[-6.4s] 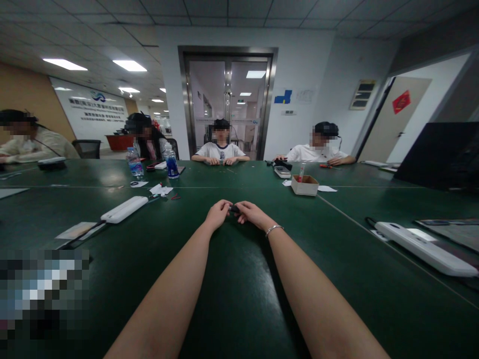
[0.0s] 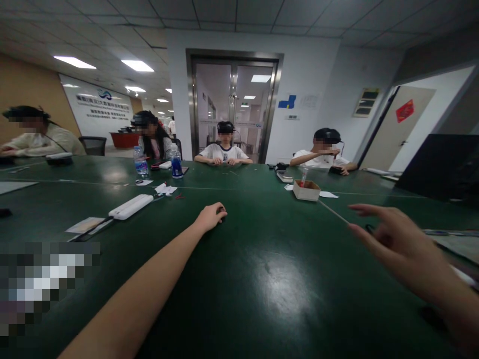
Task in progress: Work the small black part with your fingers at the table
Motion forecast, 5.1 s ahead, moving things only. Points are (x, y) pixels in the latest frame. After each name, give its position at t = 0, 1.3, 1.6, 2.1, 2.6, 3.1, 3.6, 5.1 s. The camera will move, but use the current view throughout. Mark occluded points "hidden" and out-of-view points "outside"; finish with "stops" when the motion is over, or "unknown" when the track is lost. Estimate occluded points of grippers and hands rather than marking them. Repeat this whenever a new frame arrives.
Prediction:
black binder clip: (222, 214) (232, 211) stops

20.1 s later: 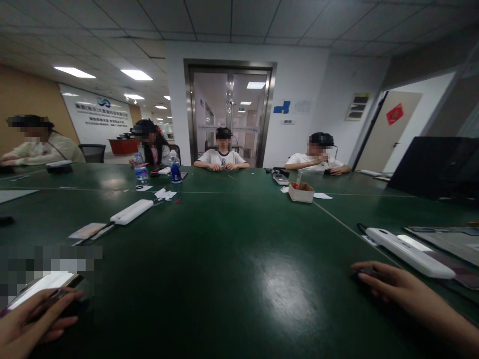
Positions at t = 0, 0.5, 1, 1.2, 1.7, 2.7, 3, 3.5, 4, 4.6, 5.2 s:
black binder clip: hidden (245, 223) (234, 217) (235, 216) (236, 216) (233, 216) stops

